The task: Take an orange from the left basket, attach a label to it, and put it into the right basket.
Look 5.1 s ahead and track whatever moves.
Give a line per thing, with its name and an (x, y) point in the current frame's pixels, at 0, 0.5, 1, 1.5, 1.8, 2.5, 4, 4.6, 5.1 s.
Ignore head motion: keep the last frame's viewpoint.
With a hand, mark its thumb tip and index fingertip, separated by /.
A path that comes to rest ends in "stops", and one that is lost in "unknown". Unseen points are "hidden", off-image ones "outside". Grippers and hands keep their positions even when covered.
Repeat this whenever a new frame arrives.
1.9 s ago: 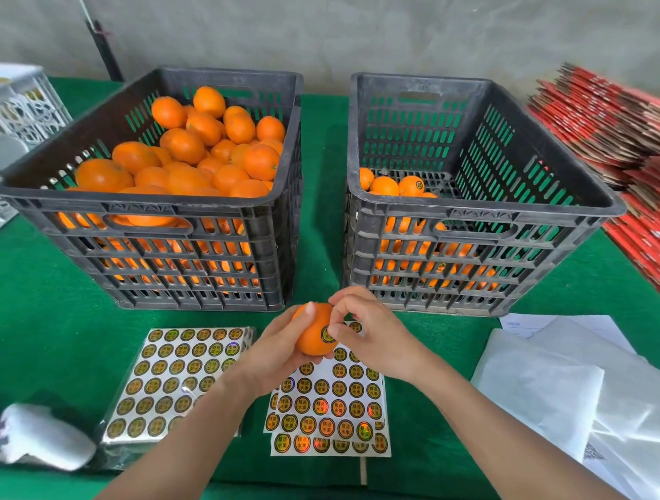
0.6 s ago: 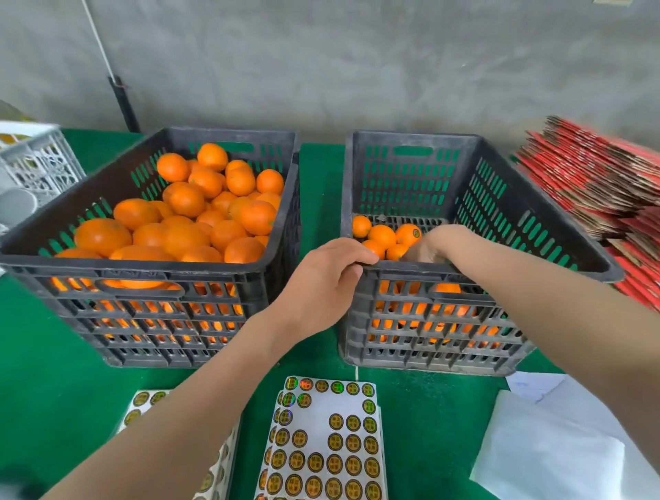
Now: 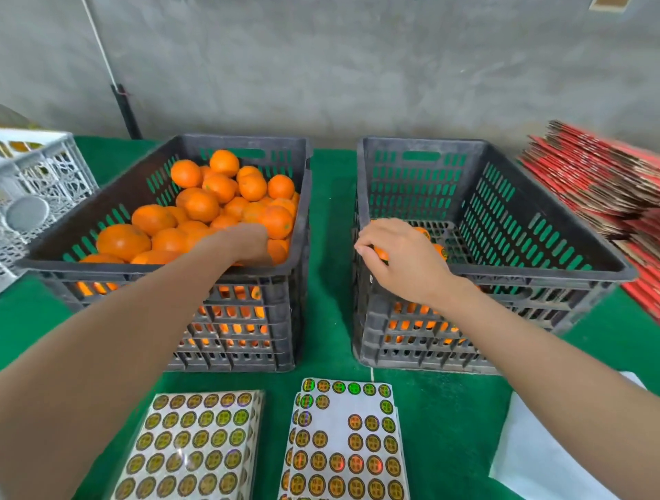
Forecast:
orange: (280, 283) (297, 314) (314, 405) (313, 389) (314, 393) (317, 404) (437, 212) hidden hidden
partly used sheet of round stickers: (345, 441) (345, 441) (349, 439) (347, 427) (345, 439) (340, 460) (345, 443) stops
round gold sticker: hidden hidden hidden hidden (335, 432) (342, 429) (448, 218) hidden hidden
left hand: (275, 249)/(264, 242) (334, 346)/(296, 281) (328, 416)/(317, 391) (323, 383)/(326, 382) (320, 381)/(321, 381) (336, 409)/(326, 402) (379, 251)/(397, 242) (389, 246)/(387, 260) unknown
right hand: (363, 245)/(361, 249) (346, 395)/(360, 375) (350, 376)/(352, 371) (326, 419)/(331, 403) (329, 430)/(340, 425) (347, 429)/(343, 434) (399, 233)/(432, 176) (395, 224)/(386, 198) (312, 258)/(293, 239)

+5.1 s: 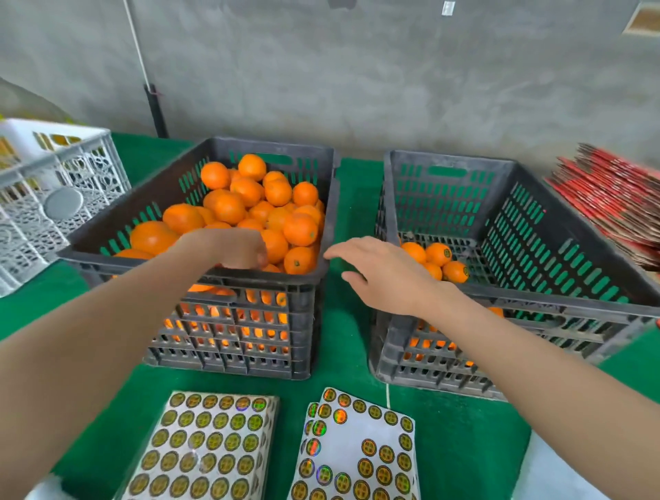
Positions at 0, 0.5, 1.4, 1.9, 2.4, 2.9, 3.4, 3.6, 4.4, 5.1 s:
orange: hidden (268, 199) (330, 427) (338, 432) (334, 418) (328, 419) (335, 412) (337, 408) (364, 400) (468, 270)
partly used sheet of round stickers: (358, 454) (358, 454) (357, 459) (354, 472) (359, 489) (353, 469) stops
right hand: (341, 268)/(323, 248) (346, 272)/(327, 251) (371, 397)/(370, 396) (359, 411)/(352, 409) (352, 435)/(351, 431) (375, 426)/(373, 431) (366, 423)/(369, 429) (364, 421)/(368, 431) (340, 431)/(353, 363) (475, 276)/(451, 261)

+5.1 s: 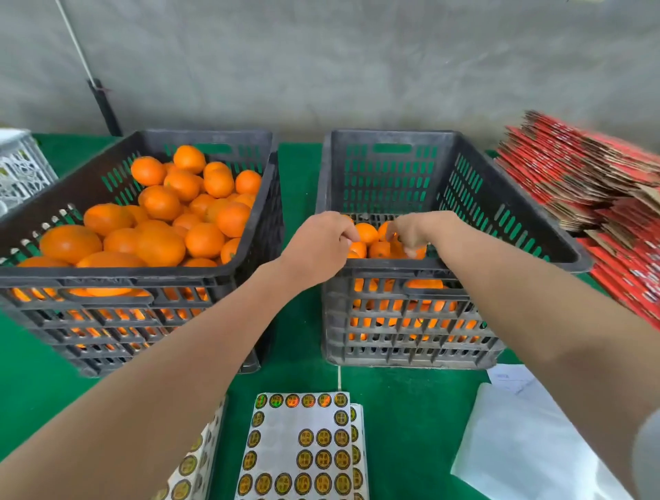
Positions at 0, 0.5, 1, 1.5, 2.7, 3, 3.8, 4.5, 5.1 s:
orange: (234, 220) (235, 219) (237, 218) (181, 256) (265, 398) (267, 393) (252, 393) (272, 405) (280, 411)
partly used sheet of round stickers: (299, 449) (299, 449) (299, 449) (299, 449) (308, 423) (304, 429) (297, 431) (316, 427) (316, 425)
round gold sticker: hidden hidden hidden hidden hidden (313, 408) (309, 416) (315, 407) (295, 408)
left hand: (338, 231)/(352, 233) (241, 194)/(247, 186) (240, 235)/(245, 199) (204, 262)/(204, 220) (270, 396)/(283, 370) (279, 396)/(292, 371) (247, 391)/(274, 364) (296, 416)/(279, 368) (281, 377)/(309, 392)
right hand: (413, 251)/(393, 238) (331, 199)/(329, 182) (293, 236)/(284, 227) (284, 336)/(280, 331) (332, 364)/(327, 371) (314, 402)/(316, 392) (310, 410)/(306, 405) (319, 402)/(321, 410) (293, 397)/(299, 399)

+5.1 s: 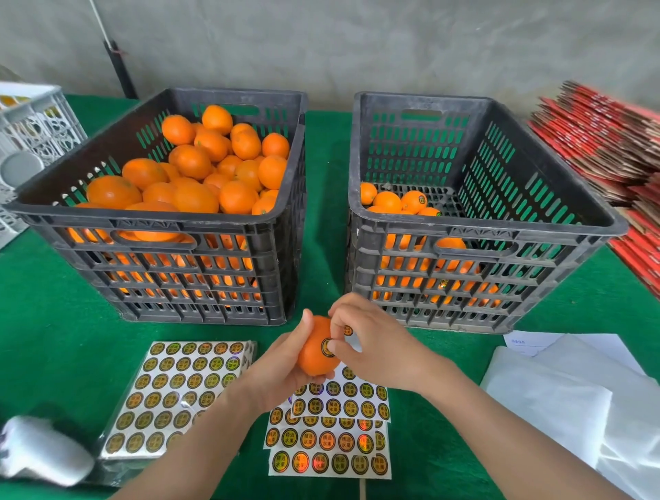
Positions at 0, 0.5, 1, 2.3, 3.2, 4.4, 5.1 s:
orange: (319, 345) (367, 240) (428, 217) hidden hidden hidden hidden
orange: (194, 200) (194, 200) (194, 200) (211, 160) (291, 314) (302, 332) (313, 325)
partly used sheet of round stickers: (340, 377) (340, 377) (340, 377) (340, 377) (336, 396) (331, 399) (331, 399)
round gold sticker: (329, 347) (382, 243) hidden hidden hidden hidden hidden
round gold sticker: hidden hidden hidden hidden (319, 331) (334, 325) (325, 329)
left hand: (318, 318)/(340, 337) (331, 215)/(365, 226) (371, 193)/(384, 193) (251, 191)/(201, 134) (290, 310)/(298, 304) (304, 318)/(301, 309) (313, 300)/(322, 300)
right hand: (327, 338)/(334, 339) (347, 270)/(352, 202) (440, 223)/(413, 206) (330, 324)/(323, 305) (322, 328)/(322, 321) (333, 325)/(329, 328) (320, 322)/(330, 326)

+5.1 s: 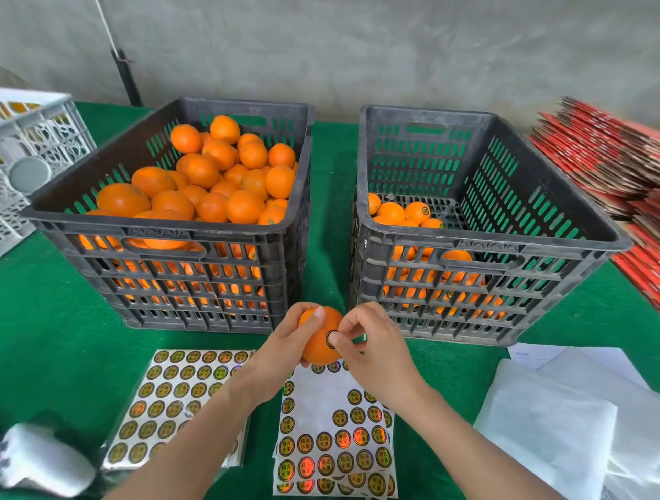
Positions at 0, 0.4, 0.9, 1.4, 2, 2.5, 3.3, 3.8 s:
orange: (322, 335) (349, 304) (419, 218) hidden hidden hidden hidden hidden
orange: (244, 207) (244, 207) (244, 207) (244, 207) (240, 164) (307, 271) (291, 325) (296, 335)
round gold sticker: (333, 339) (358, 309) hidden hidden hidden hidden hidden hidden
left hand: (322, 310)/(329, 309) (337, 266)/(353, 276) (273, 187)/(291, 184) (245, 187)/(249, 176) (250, 189)/(240, 146) (325, 314)/(321, 247) (288, 309)/(298, 311) (303, 344)/(306, 317)
right hand: (328, 332)/(338, 336) (315, 338)/(337, 263) (422, 234)/(407, 211) (319, 174)/(309, 161) (307, 210)/(293, 199) (345, 361)/(349, 355) (359, 348)/(359, 349) (356, 349)/(355, 348)

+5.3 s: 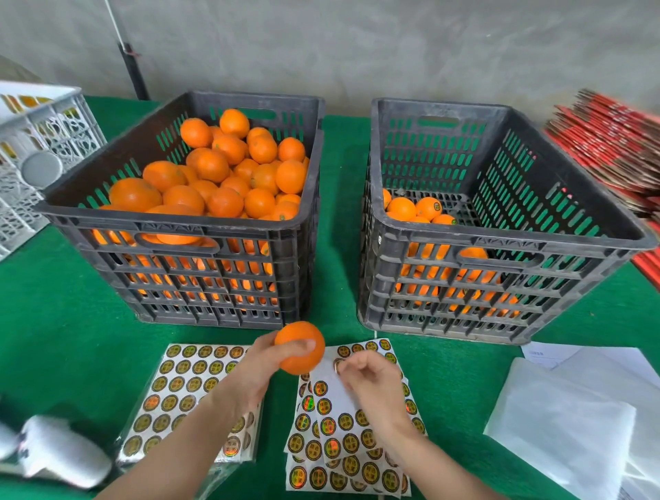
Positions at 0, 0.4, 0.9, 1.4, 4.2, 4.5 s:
orange: (299, 347) (320, 344) (325, 331) (333, 328) hidden hidden
round gold sticker: (339, 366) (351, 343) (340, 330) (340, 336) hidden hidden
left hand: (317, 349)/(304, 332) (304, 308)/(327, 320) (313, 316)/(332, 320) (326, 322)/(339, 302) (149, 179)/(155, 166) (167, 186)/(182, 177)
right hand: (340, 365)/(338, 371) (352, 343)/(345, 343) (339, 330)/(338, 331) (337, 334)/(368, 291) (223, 195)/(217, 176) (222, 176)/(208, 137)

